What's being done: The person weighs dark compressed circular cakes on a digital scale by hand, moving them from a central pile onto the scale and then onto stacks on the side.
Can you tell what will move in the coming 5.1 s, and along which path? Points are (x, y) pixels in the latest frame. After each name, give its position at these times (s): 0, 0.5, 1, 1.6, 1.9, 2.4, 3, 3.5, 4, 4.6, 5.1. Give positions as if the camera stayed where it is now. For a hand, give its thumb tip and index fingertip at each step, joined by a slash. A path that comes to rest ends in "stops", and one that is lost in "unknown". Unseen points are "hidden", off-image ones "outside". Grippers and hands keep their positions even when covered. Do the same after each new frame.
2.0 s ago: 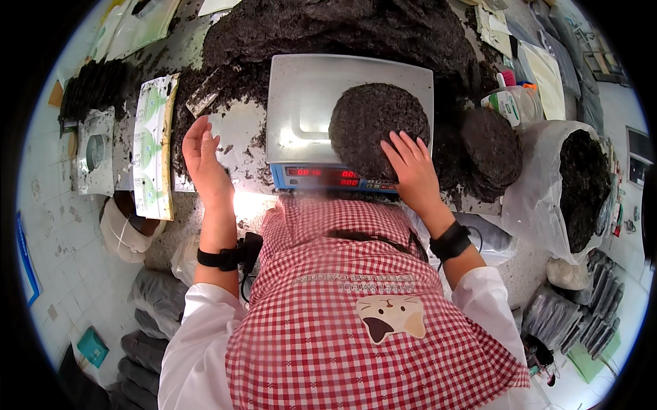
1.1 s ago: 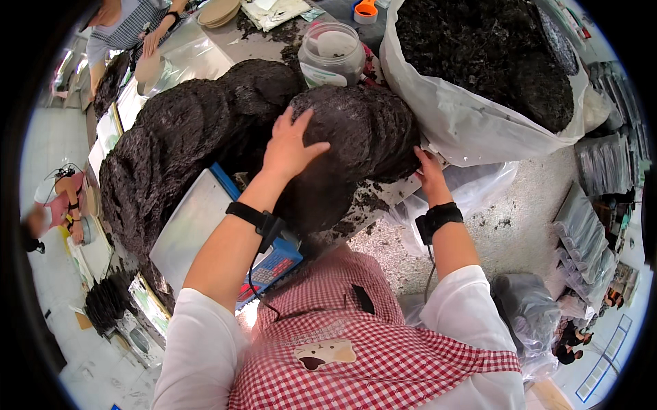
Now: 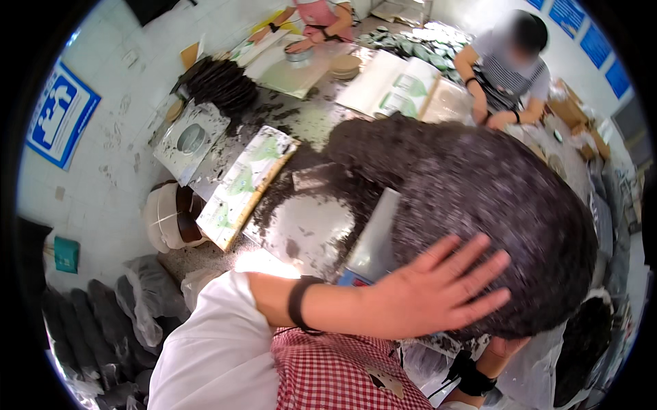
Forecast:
dark round seaweed cake: (483, 231) (236, 115) hidden hidden hidden hidden hidden hidden hidden hidden hidden
stack of dark round cakes: (495, 232) (262, 125) (277, 102) (289, 108) stops
greenish-black round seaweed cake: hidden hidden hidden hidden (571, 384) (571, 384) (571, 384) (571, 384) (571, 384) (575, 380) (570, 356)
left hand: (454, 308)/(496, 288) (232, 139)/(241, 106) (260, 123)/(264, 98) (303, 118)/(312, 94) (394, 246)/(427, 226) (490, 327)/(515, 319) (513, 342)/(530, 328) (530, 352)/(545, 343) (525, 360)/(538, 352) (546, 387)/(556, 368) (561, 371)/(563, 354)
right hand: (526, 323)/(525, 293) (302, 147)/(299, 144) (295, 142)/(299, 148) (306, 266)/(311, 255) (381, 385)/(389, 375) (513, 404)/(523, 401) (588, 362)/(597, 358) unknown

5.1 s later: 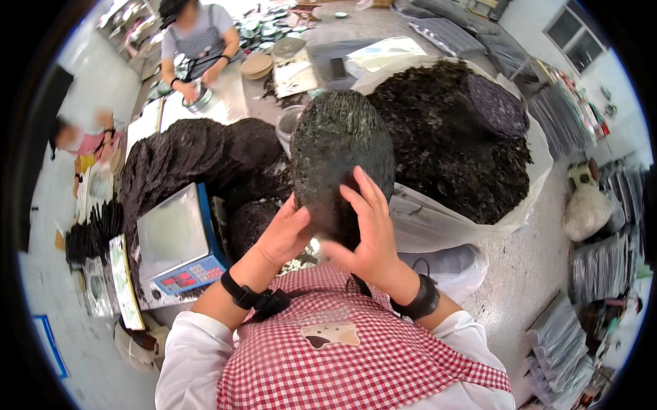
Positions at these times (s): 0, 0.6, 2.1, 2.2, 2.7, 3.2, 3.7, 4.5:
greenish-black round seaweed cake: (351, 167) (215, 172) (148, 226) (143, 237) (171, 237) (176, 236) (164, 238) (164, 238)
greenish-black round seaweed cake: (318, 159) (143, 243) (132, 262) (116, 287) (158, 257) (159, 253) (161, 252) (152, 253)
left hand: (308, 206)/(325, 179) (139, 271)/(133, 262) (133, 260)/(135, 257) (122, 266)/(123, 268) (152, 254)/(154, 259) (156, 257)/(159, 249) (154, 257)/(160, 249) (150, 257)/(150, 252)
right hand: (325, 239)/(339, 190) (238, 189)/(240, 168) (169, 224)/(169, 215) (169, 247)/(162, 240) (184, 246)/(175, 224) (189, 222)/(186, 210) (181, 197)/(179, 190) (183, 172)/(184, 168)

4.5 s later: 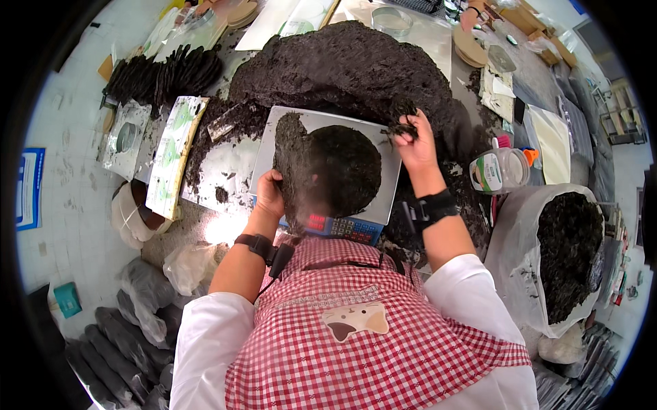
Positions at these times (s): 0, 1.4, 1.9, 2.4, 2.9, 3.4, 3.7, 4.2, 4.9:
greenish-black round seaweed cake: (339, 170) (339, 170) (325, 173) (320, 178) (336, 179) (334, 173) (334, 173) (334, 173) (323, 175)
greenish-black round seaweed cake: (293, 172) (165, 215) (154, 225) (147, 200) (290, 160) (296, 160) (267, 156) (134, 240) (159, 207)
left hand: (284, 176)/(290, 171) (162, 188)/(166, 194) (169, 192)/(175, 199) (167, 181)/(177, 186) (279, 160)/(302, 147) (279, 160)/(298, 150) (267, 156)/(277, 148) (151, 201)/(157, 209) (166, 190)/(173, 196)
right hand: (411, 117)/(413, 113) (559, 249)/(571, 240) (353, 204)/(359, 155) (345, 219)/(333, 186) (355, 162)/(354, 151) (429, 141)/(420, 134) (460, 137)/(454, 132) (594, 232)/(596, 228) (338, 212)/(328, 193)

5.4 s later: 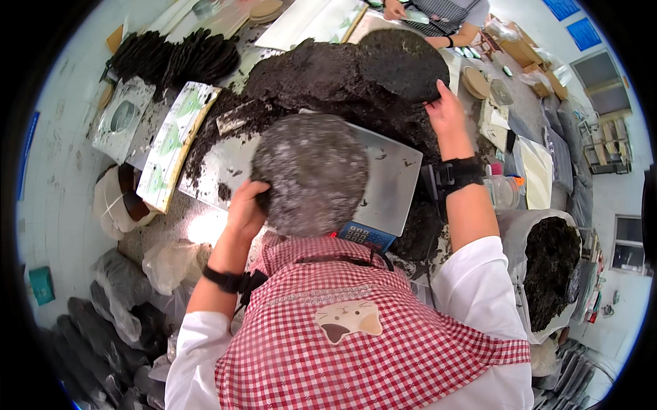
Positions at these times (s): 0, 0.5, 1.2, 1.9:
greenish-black round seaweed cake: (402, 66) (394, 81) hidden hidden
greenish-black round seaweed cake: (310, 174) (332, 180) (335, 171) (440, 100)
left hand: (265, 184)/(270, 171) (205, 169)/(202, 156) (212, 170)/(213, 152) (214, 195)/(213, 176)
right hand: (437, 81)/(434, 79) (455, 136)/(468, 107) (365, 209)/(358, 182) (418, 138)/(430, 116)

